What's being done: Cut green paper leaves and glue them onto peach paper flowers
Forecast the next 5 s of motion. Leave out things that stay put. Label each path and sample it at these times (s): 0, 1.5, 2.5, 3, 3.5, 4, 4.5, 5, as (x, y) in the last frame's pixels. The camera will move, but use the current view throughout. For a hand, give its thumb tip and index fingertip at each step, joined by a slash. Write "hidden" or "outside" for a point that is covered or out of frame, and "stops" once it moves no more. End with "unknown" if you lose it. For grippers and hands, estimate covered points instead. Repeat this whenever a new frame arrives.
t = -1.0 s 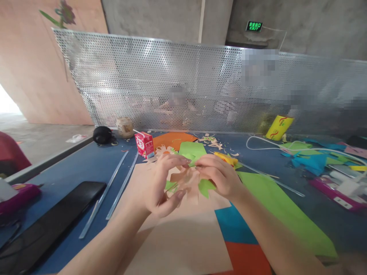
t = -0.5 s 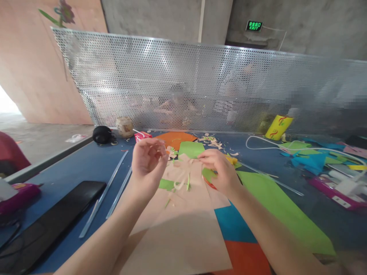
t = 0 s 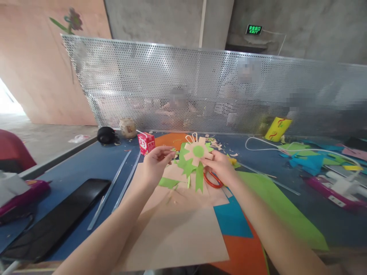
peach paper flower with green center and green ribbon tails: (198, 152) (195, 178) stops
left hand: (175, 153)/(174, 150) (192, 165)/(192, 166) (190, 163)/(190, 157) (192, 168)/(193, 148) (191, 165)/(187, 155) (197, 169)/(196, 162) (193, 169)/(196, 167) (194, 174)/(199, 168)
right hand: (200, 159)/(204, 156) (193, 167)/(190, 167) (192, 165)/(189, 166) (194, 164)/(192, 166) (194, 166)/(190, 167) (202, 160)/(201, 158) stops

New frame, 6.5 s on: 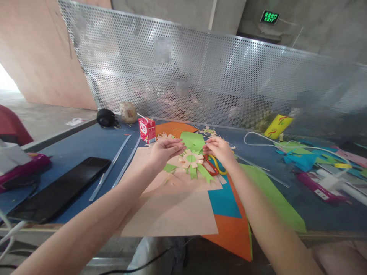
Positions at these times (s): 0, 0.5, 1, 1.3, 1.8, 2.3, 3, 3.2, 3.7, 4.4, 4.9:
left hand: (184, 146)/(181, 141) (199, 160)/(195, 154) (196, 157)/(194, 157) (185, 147)/(184, 141) (191, 151)/(194, 141) (194, 154)/(201, 145) (183, 148)/(189, 136) (171, 140)/(172, 132) (171, 144)/(173, 140) (181, 157)/(181, 146) (182, 159)/(183, 150)
right hand: (206, 144)/(209, 142) (206, 144)/(204, 139) (198, 148)/(196, 145) (197, 146)/(198, 146) (194, 151)/(197, 147) (193, 155)/(192, 152) (214, 160)/(214, 159) unknown

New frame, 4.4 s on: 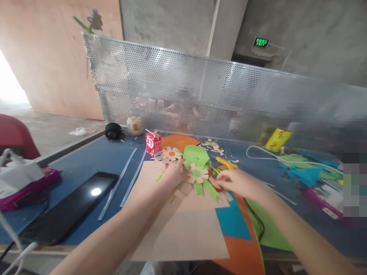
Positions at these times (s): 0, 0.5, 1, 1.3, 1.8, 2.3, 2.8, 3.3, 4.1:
peach paper flower with green center and green ribbon tails: (196, 173) (195, 174) (194, 170) (194, 156) (192, 155) (192, 155) (192, 157) stops
left hand: (187, 171)/(187, 160) (188, 173)/(188, 164) (189, 165)/(183, 157) (191, 158)/(186, 155) (186, 155)/(183, 152) (189, 159)/(184, 155) (189, 159)/(183, 157) (189, 160)/(182, 158) (191, 161)/(186, 157)
right hand: (218, 180)/(218, 184) (203, 174)/(201, 169) (203, 168)/(202, 161) (203, 158)/(208, 152) (199, 164)/(200, 160) (201, 162)/(199, 161) (200, 165)/(198, 161) (198, 165)/(196, 167) (200, 166)/(199, 168)

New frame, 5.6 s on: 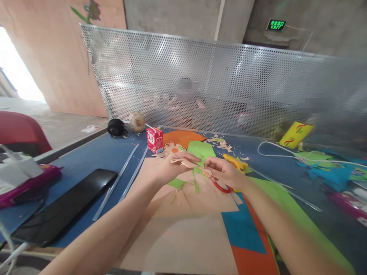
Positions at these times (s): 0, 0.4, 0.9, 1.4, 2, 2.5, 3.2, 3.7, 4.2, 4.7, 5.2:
peach paper flower with green center and green ribbon tails: (194, 167) (193, 166) (188, 151) (191, 154) (191, 154) (190, 155) (190, 154) (191, 157) (194, 170) (192, 167) (199, 172)
left hand: (195, 168)/(199, 163) (192, 165)/(195, 162) (192, 156)/(186, 156) (191, 160)/(186, 159) (193, 160)/(187, 160) (195, 159)/(188, 162) (195, 159)/(187, 162) (197, 163)/(189, 167) (203, 172)/(205, 159) (195, 160)/(195, 153) (204, 169)/(205, 160)
right hand: (206, 168)/(209, 171) (213, 163)/(215, 165) (214, 160)/(223, 170) outside (272, 243)/(251, 240) (259, 209)/(259, 215) (244, 202)/(241, 200) (234, 198)/(238, 197) (210, 171)/(210, 174) (205, 161)/(204, 163) (207, 162)/(204, 165)

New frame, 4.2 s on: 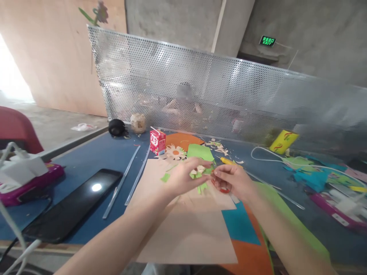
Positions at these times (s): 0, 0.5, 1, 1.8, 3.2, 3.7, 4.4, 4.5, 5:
peach paper flower with green center and green ribbon tails: (199, 171) (196, 168) (202, 173) (203, 168) (197, 165) (199, 163) stops
left hand: (208, 173)/(210, 161) (198, 162)/(198, 155) (207, 170)/(208, 162) (205, 167)/(200, 150) (232, 209)/(228, 190) (197, 155)/(190, 156) (196, 157)/(190, 158) (196, 156)/(189, 158) (195, 160)/(190, 154)
right hand: (214, 172)/(214, 175) (209, 163)/(207, 165) (210, 164)/(207, 167) (208, 166)/(200, 164) (204, 171)/(203, 159) (208, 168)/(209, 156) (206, 170)/(204, 163) stops

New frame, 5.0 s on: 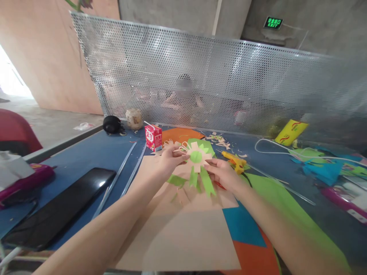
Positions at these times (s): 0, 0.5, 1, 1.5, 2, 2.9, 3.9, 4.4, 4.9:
peach paper flower with green center and green ribbon tails: (196, 157) (201, 158) (208, 152) (204, 154) (207, 150) (206, 152) (209, 152) (214, 148) (211, 149)
peach paper flower with orange center: (171, 146) (171, 146) (171, 146) (171, 146) (174, 147) (175, 150) (182, 133) (199, 145) (199, 149)
left hand: (192, 155)/(186, 149) (195, 158)/(191, 154) (200, 161)/(196, 161) (198, 161)/(193, 163) (173, 153)/(173, 150) (173, 155)/(169, 151) (176, 140)/(171, 134) (193, 155)/(184, 133) (192, 151)/(185, 146)
right hand: (203, 165)/(201, 161) (204, 164)/(205, 162) (212, 156)/(210, 154) (206, 161)/(207, 157) (211, 158)/(209, 154) (211, 160)/(210, 156) (214, 155)/(213, 153) (218, 152)/(218, 150) (217, 152)/(217, 151)

